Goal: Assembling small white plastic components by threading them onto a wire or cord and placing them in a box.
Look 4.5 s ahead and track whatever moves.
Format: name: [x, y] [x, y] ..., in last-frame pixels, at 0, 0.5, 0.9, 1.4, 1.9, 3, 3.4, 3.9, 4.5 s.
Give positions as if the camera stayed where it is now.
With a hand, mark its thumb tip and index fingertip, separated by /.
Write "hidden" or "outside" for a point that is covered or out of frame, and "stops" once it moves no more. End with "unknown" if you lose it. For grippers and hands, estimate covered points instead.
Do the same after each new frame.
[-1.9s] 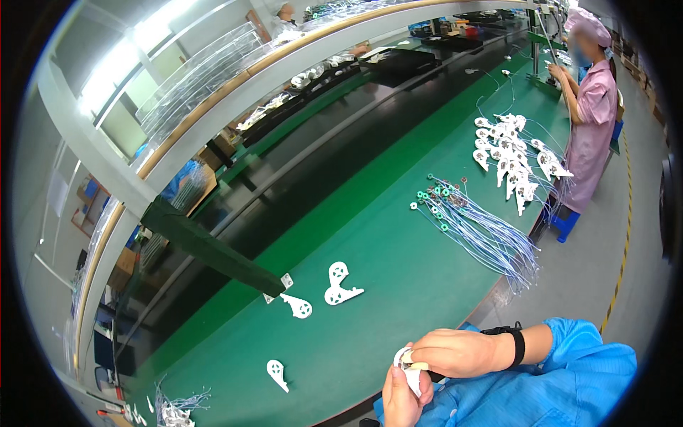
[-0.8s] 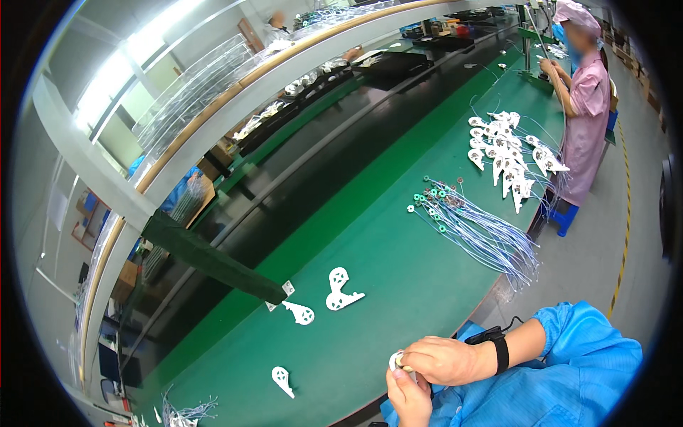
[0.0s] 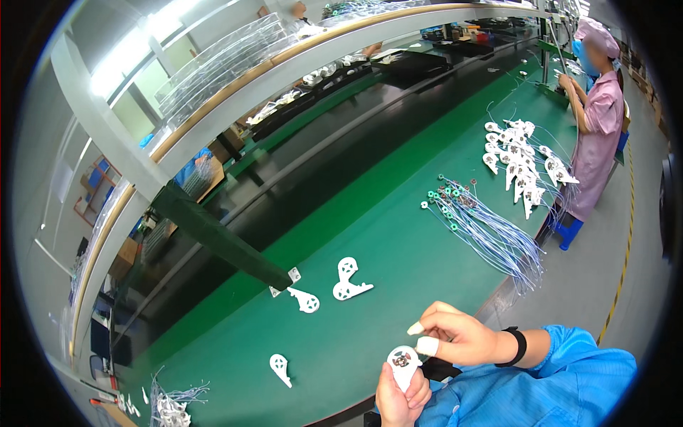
white plastic housing with wire: [403, 365] [417, 363] [414, 365] [381, 374] [337, 195] [378, 133] stops
white plastic housing: [347, 268] [347, 268] [347, 268] [347, 268] [347, 268] [345, 295] [392, 354] [411, 352] [418, 355]
blue-white wire with round board: hidden hidden hidden hidden hidden hidden [485, 211] [605, 163] [542, 227]
left hand: [380, 364]/[414, 364] [394, 367]/[420, 364] [396, 367]/[424, 366] [372, 364]/[408, 379] [323, 349]/[332, 340] [341, 298]/[329, 287] [394, 358]/[392, 350] [419, 356]/[414, 348] [432, 363]/[425, 350]
right hand: [424, 347]/[413, 332] [409, 366]/[393, 362] [409, 367]/[394, 362] [403, 356]/[389, 359] [407, 205]/[406, 216] [474, 234]/[474, 231] [488, 211]/[487, 208] [604, 165]/[603, 166] [546, 225]/[543, 231]

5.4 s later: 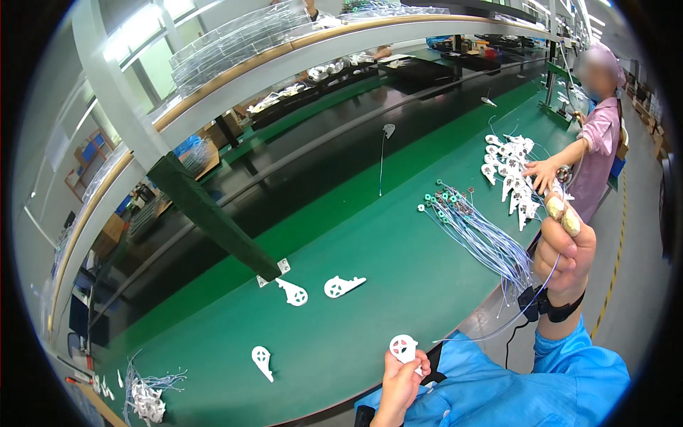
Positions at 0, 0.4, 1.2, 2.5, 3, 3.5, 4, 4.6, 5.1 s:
white plastic housing: [404, 349] [396, 350] [394, 359] [426, 345] [415, 338] [407, 344] [406, 347] [408, 354] [415, 351]
blue-white wire with round board: [556, 256] [548, 270] [529, 311] [451, 334] [425, 332] [418, 342] hidden hidden hidden
left hand: [416, 359]/[407, 346] [409, 363]/[402, 346] [396, 360]/[396, 351] [397, 357]/[411, 344] [394, 354]/[407, 347] [400, 360]/[395, 344] [399, 360]/[396, 350] [375, 358]/[406, 359] [391, 358]/[409, 360]
right hand: [564, 215]/[555, 205] [567, 226]/[557, 218] [557, 270]/[546, 259] [431, 354]/[427, 341] [420, 353]/[413, 342] [408, 354]/[403, 347] [404, 359]/[397, 352] [397, 353]/[383, 348] [398, 355]/[385, 357]

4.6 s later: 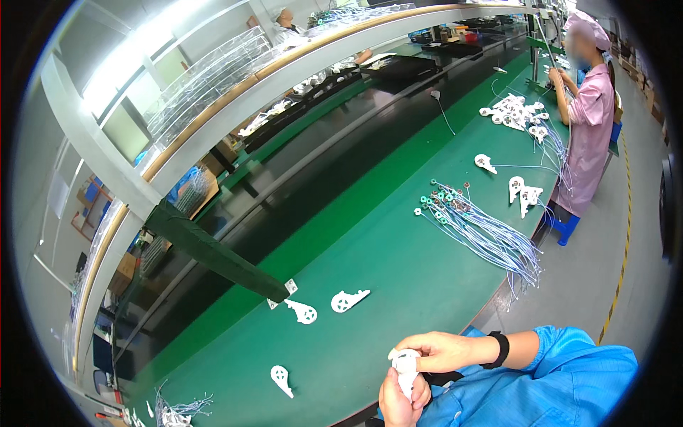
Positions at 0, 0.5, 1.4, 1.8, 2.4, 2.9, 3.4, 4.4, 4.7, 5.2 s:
white plastic housing: [407, 368] [416, 365] [390, 374] [396, 376] [345, 338] [369, 151] stops
white plastic housing: [347, 301] [347, 301] [347, 301] [347, 301] [347, 301] [349, 300] [369, 310] [398, 331] [397, 337] [408, 336]
blue-white wire with round board: hidden hidden hidden hidden [374, 373] [336, 192] stops
blue-white wire with round board: hidden hidden hidden hidden hidden hidden [438, 225] [508, 244] [522, 277] [546, 287]
left hand: [385, 369]/[416, 366] [400, 367]/[419, 367] [392, 367]/[398, 366] [399, 367]/[397, 365] [346, 380]/[363, 367] [356, 303]/[332, 301] [375, 319]/[354, 300] [408, 337]/[403, 328] [409, 340]/[403, 331] [417, 344]/[410, 333]
right hand: [406, 362]/[392, 358] [407, 364]/[396, 366] [400, 370]/[395, 362] [401, 361]/[400, 356] [365, 314]/[357, 302] [469, 282]/[464, 278] [437, 234]/[439, 231] [552, 185]/[535, 191] [553, 228]/[540, 234] [581, 232]/[569, 238]

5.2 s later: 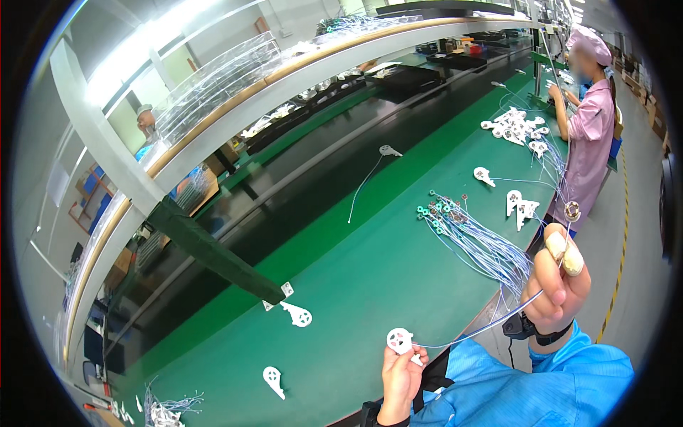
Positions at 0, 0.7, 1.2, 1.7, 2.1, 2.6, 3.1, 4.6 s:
white plastic housing: [401, 342] [398, 348] outside [379, 425] [403, 366] [397, 366] [397, 375] [389, 378]
blue-white wire with round board: [537, 295] [529, 290] [396, 407] [392, 390] [409, 369] [401, 367] [396, 370] [389, 375]
left hand: [409, 349]/[403, 338] [401, 349]/[401, 343] outside [389, 425]/[394, 421] [391, 379]/[400, 365] [383, 376]/[389, 360] [381, 377]/[385, 359] [371, 381]/[392, 371]
right hand: [573, 243]/[561, 248] [567, 244]/[555, 248] [410, 388]/[396, 390] [406, 377]/[388, 362] [414, 373]/[407, 366] [410, 374]/[398, 367] [408, 375]/[401, 366] [399, 386]/[388, 373]

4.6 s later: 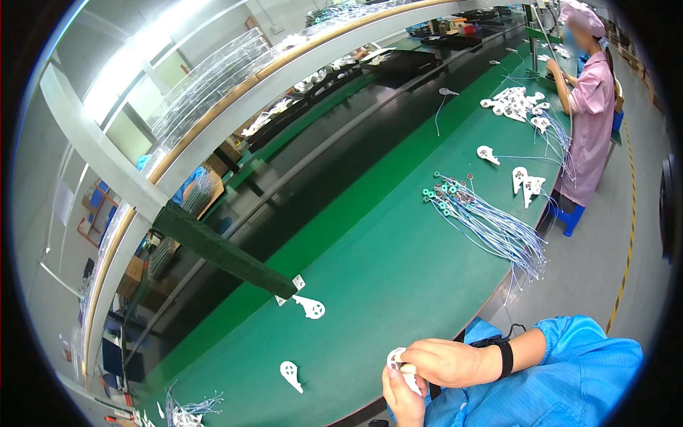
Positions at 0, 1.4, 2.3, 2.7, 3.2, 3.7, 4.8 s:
white plastic housing: [402, 366] [395, 368] [382, 364] [349, 201] [420, 105] stops
white plastic housing: [312, 307] [312, 307] [312, 307] [312, 307] [311, 306] [324, 309] [346, 319]
blue-white wire with round board: [403, 362] [386, 364] [372, 364] [398, 236] [421, 145] stops
left hand: [387, 369]/[407, 358] [381, 367]/[410, 362] [369, 367]/[393, 367] [302, 358]/[306, 352] [307, 317]/[305, 305] [332, 316]/[323, 313] [353, 323]/[333, 309]
right hand: [414, 373]/[403, 360] [413, 368]/[395, 358] [388, 362]/[372, 346] [383, 232]/[385, 222] [505, 225]/[505, 225] [499, 208]/[499, 210] [485, 215]/[486, 205]

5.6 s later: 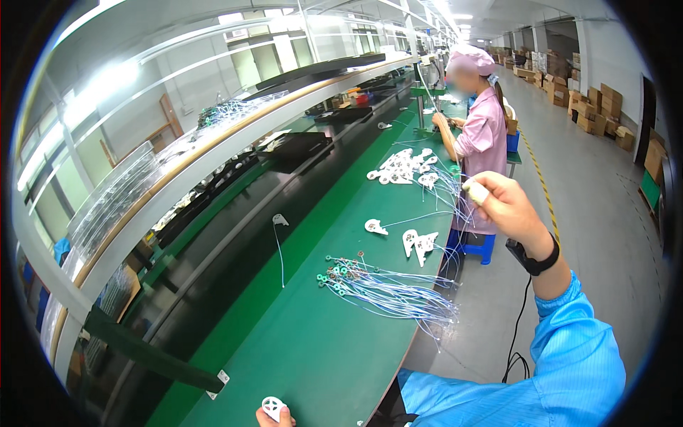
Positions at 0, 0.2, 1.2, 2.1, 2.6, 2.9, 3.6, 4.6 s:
white plastic housing: [273, 408] [277, 412] [287, 418] [287, 420] outside outside outside outside
blue-white wire with round board: [466, 200] [470, 202] [481, 192] [423, 192] [407, 273] [357, 389] [377, 403] [405, 416]
left hand: [284, 409]/[274, 406] [290, 411]/[278, 409] [302, 420]/[293, 417] [299, 421]/[291, 418] outside/[322, 423] outside outside outside
right hand: [473, 191]/[467, 193] [481, 198]/[471, 198] [489, 189]/[483, 183] [446, 192]/[438, 191] [444, 236]/[430, 231] [413, 353]/[386, 358] [437, 384]/[431, 389] [459, 395]/[446, 405]

